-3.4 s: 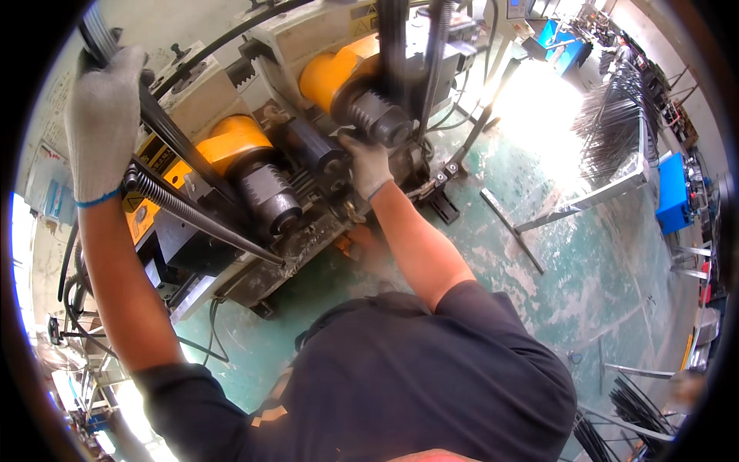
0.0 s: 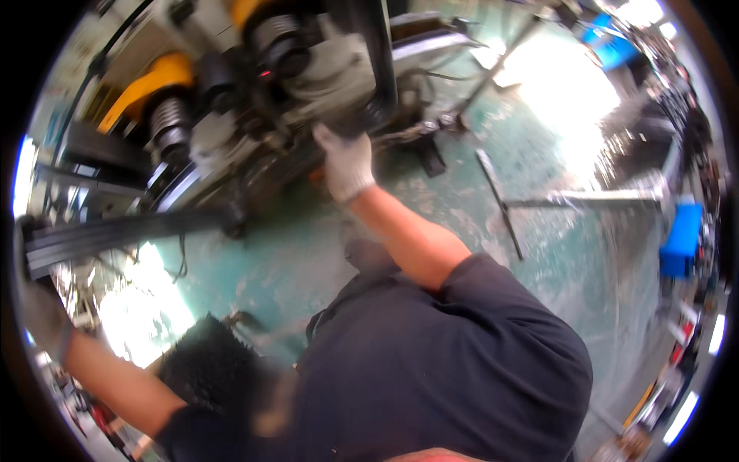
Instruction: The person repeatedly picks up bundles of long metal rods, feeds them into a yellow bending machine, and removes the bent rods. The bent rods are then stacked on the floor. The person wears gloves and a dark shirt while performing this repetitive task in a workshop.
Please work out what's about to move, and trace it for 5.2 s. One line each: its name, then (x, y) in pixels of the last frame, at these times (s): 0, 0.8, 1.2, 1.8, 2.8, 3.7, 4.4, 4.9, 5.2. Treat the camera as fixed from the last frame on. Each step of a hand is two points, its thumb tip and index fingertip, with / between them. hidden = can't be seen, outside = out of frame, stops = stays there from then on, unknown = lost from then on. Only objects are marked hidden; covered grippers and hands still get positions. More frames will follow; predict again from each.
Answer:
bundle of dark metal rods: (306, 150) (667, 198) hidden hidden hidden hidden hidden hidden hidden
bundle of dark metal rods: hidden hidden hidden hidden hidden (199, 434) (228, 423) (217, 360) (204, 290)
left hand: (28, 207)/(34, 185) (489, 229)/(486, 223) (463, 248)/(457, 243) (332, 388)/(326, 383) (277, 446)/(275, 443) (249, 453)/(247, 449) (209, 426)/(209, 423) (159, 411)/(156, 401) (128, 353)/(128, 337)
right hand: (322, 127)/(324, 124) (663, 187)/(665, 196) (602, 161)/(610, 162) (354, 284)/(351, 266) (207, 414)/(202, 404) (199, 424)/(201, 411) (309, 373)/(303, 372) (387, 198)/(387, 184) (325, 188)/(320, 185)

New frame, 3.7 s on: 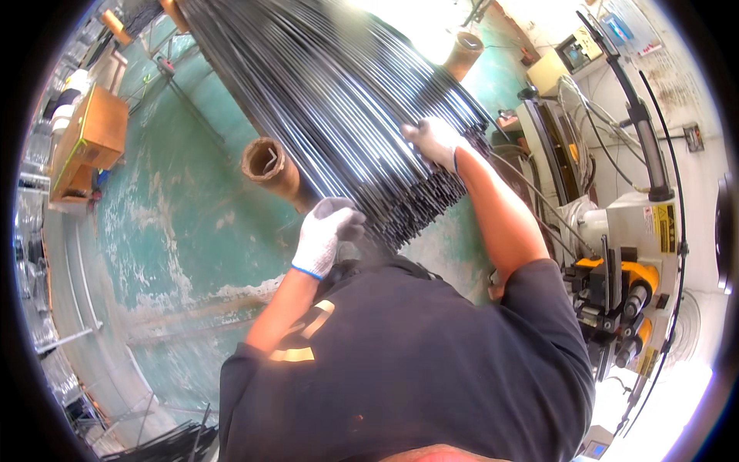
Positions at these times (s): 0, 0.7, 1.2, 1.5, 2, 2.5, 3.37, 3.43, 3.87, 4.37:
bundle of dark metal rods: (367, 102) (395, 197) (487, 256) (549, 278) (590, 291) (586, 273) (627, 278) (624, 276) (604, 267) (639, 219)
left hand: (347, 210)/(350, 206) (403, 152)/(410, 154) (576, 208)/(575, 204) (612, 217)/(612, 220) (595, 158)/(596, 166) (607, 186)/(611, 198) (594, 162)/(596, 167) (596, 167)/(597, 172) (607, 196)/(606, 204) (546, 61)/(549, 69)
right hand: (405, 129)/(419, 143) (496, 350)/(505, 350) (553, 379)/(555, 376) (570, 353)/(572, 349) (608, 340)/(608, 337) (608, 331)/(607, 327) (584, 344)/(586, 339) (583, 346)/(583, 340) (560, 340)/(566, 340) (510, 331)/(511, 328)

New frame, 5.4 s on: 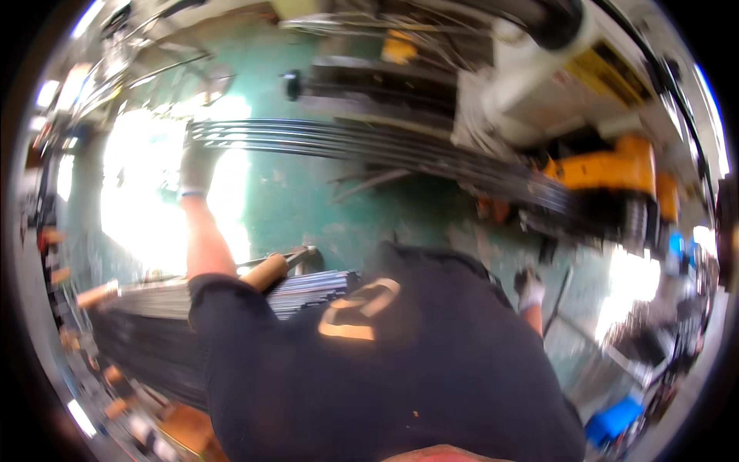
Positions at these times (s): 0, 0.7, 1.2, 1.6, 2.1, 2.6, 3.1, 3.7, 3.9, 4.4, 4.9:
bundle of dark metal rods: (543, 194) (600, 214) (600, 214) (600, 214) (631, 235) (634, 246) (634, 255) (635, 242) (639, 246) stops
left hand: (200, 136)/(207, 121) (337, 178)/(345, 172) (432, 197)/(433, 190) (422, 180)/(434, 177) (427, 142)/(439, 122) (537, 65)/(497, 30) unknown
right hand: (521, 279)/(520, 277) (534, 260)/(532, 262) (542, 261)/(540, 262) (547, 285)/(542, 287) (635, 250)/(630, 242) (639, 232)/(632, 224) (634, 218)/(635, 211) (638, 221)/(638, 216) stops

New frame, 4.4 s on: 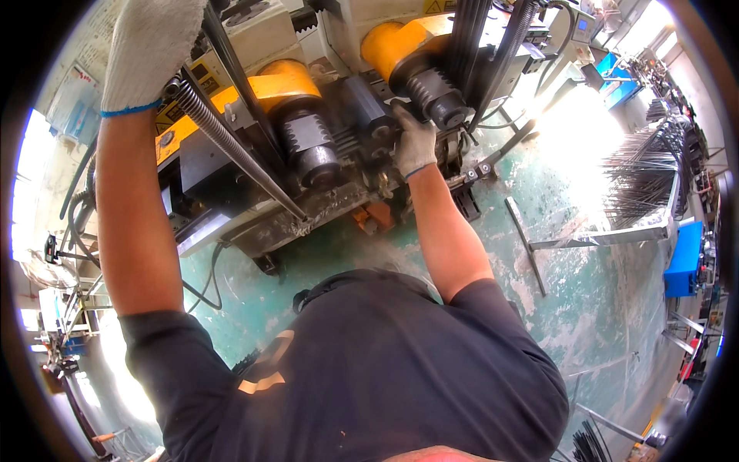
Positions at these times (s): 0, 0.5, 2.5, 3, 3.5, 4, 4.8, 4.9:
bundle of dark metal rods: (348, 146) (349, 144) (418, 163) (602, 272) (669, 237) hidden hidden hidden
left hand: outside outside (85, 148)/(94, 111) (361, 296)/(371, 285) (539, 274)/(534, 266) (492, 366)/(490, 361) (479, 352)/(475, 348) (476, 352)/(473, 347)
right hand: (394, 112)/(401, 102) (393, 113)/(404, 101) (415, 140)/(414, 132) (608, 247)/(602, 248) (673, 230)/(673, 233) (660, 201)/(664, 200) (573, 235)/(575, 228) (570, 242)/(571, 234)

